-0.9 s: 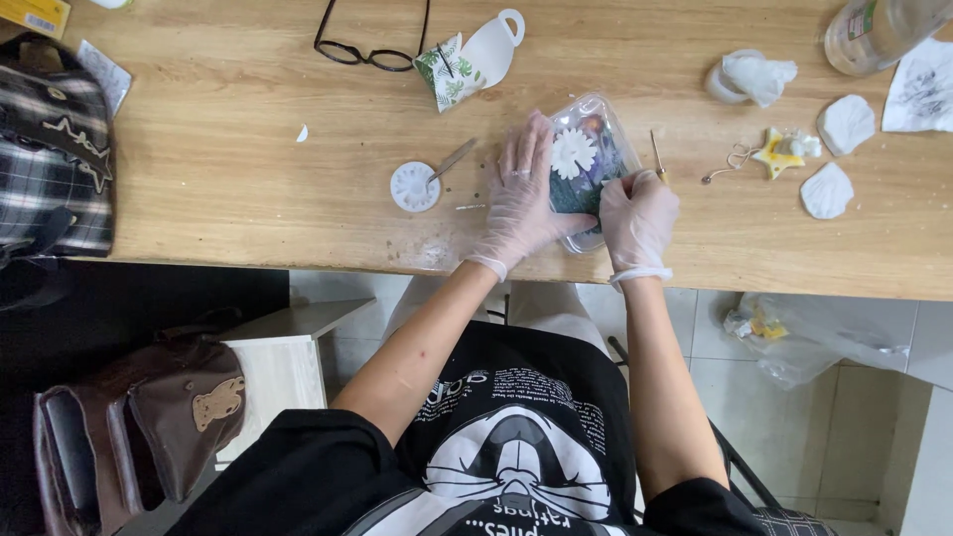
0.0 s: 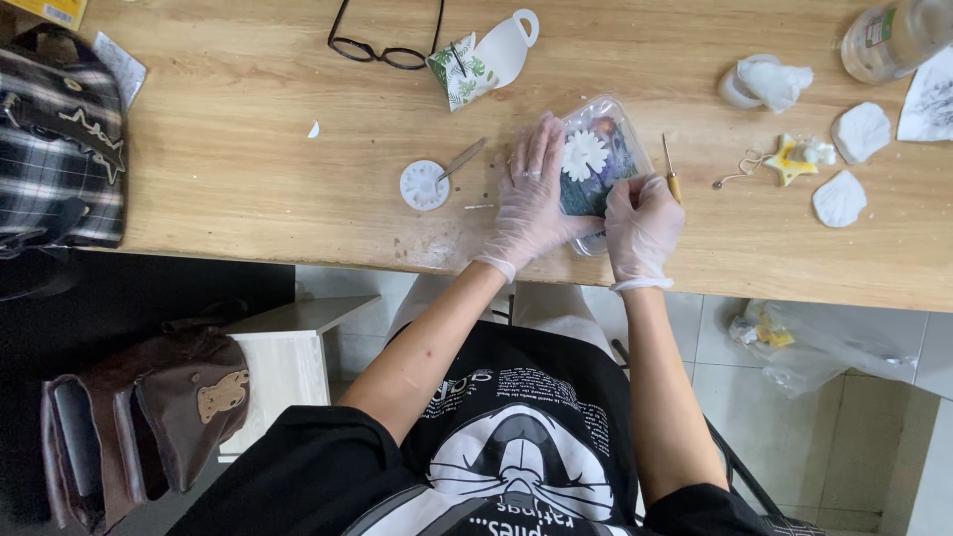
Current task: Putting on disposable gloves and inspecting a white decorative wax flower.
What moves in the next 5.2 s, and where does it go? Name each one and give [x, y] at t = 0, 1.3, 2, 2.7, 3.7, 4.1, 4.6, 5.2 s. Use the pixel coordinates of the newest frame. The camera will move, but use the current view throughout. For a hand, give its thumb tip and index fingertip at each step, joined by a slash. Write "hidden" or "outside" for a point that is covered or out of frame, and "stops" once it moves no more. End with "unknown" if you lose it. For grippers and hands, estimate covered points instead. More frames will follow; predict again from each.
white wax flower: [584, 153] [608, 201] [656, 384] [628, 434] [614, 385] [619, 387] [619, 401] [627, 452]
left hand: [602, 228]/[556, 124] [592, 196]/[595, 153] [616, 407]/[608, 392] [595, 447]/[608, 473] [584, 373]/[606, 323] [591, 371]/[610, 330] [613, 405]/[627, 365] [634, 484]/[627, 439]
right hand: [623, 183]/[626, 194] [630, 218]/[625, 199] [655, 359]/[674, 341] [640, 412]/[643, 387] [630, 405]/[634, 373] [628, 399]/[639, 361] [639, 416]/[647, 380] [633, 429]/[663, 411]

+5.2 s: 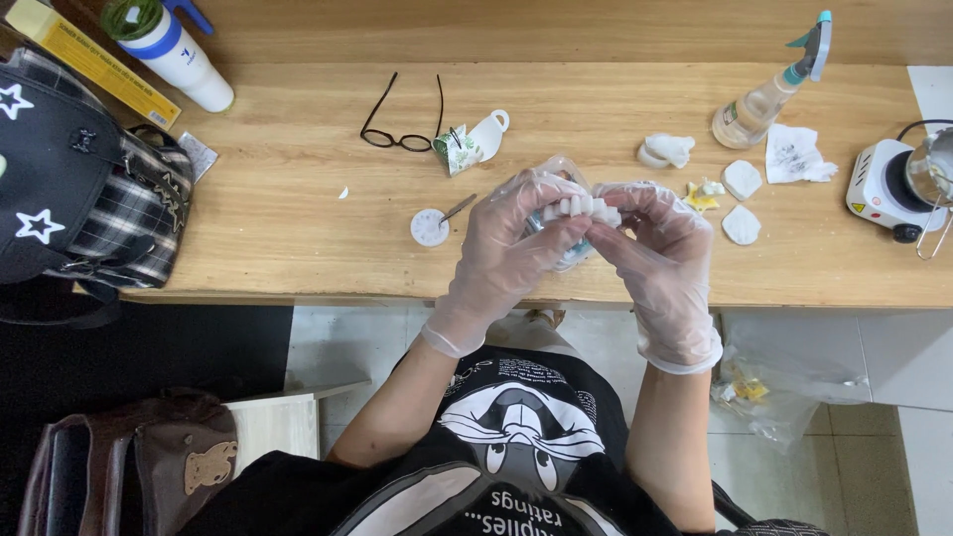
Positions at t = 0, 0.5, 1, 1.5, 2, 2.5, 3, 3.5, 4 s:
white wax flower: [582, 211] [599, 205] [597, 209] [581, 204] [573, 188] [577, 184] [570, 207] [566, 208] [572, 218]
left hand: [588, 225]/[581, 203] [575, 224]/[583, 206] [577, 225]/[570, 208] [571, 216]/[579, 207] [560, 204]/[566, 187] [564, 202]/[570, 178] [551, 194]/[563, 186] [547, 202]/[556, 185] [560, 218]/[561, 194]
right hand: [589, 231]/[604, 206] [609, 223]/[622, 197] [604, 226]/[605, 204] [597, 218]/[595, 203] [598, 217]/[595, 208] [577, 220]/[574, 207] [582, 224]/[582, 224] [589, 214]/[585, 206] [584, 220]/[584, 214]

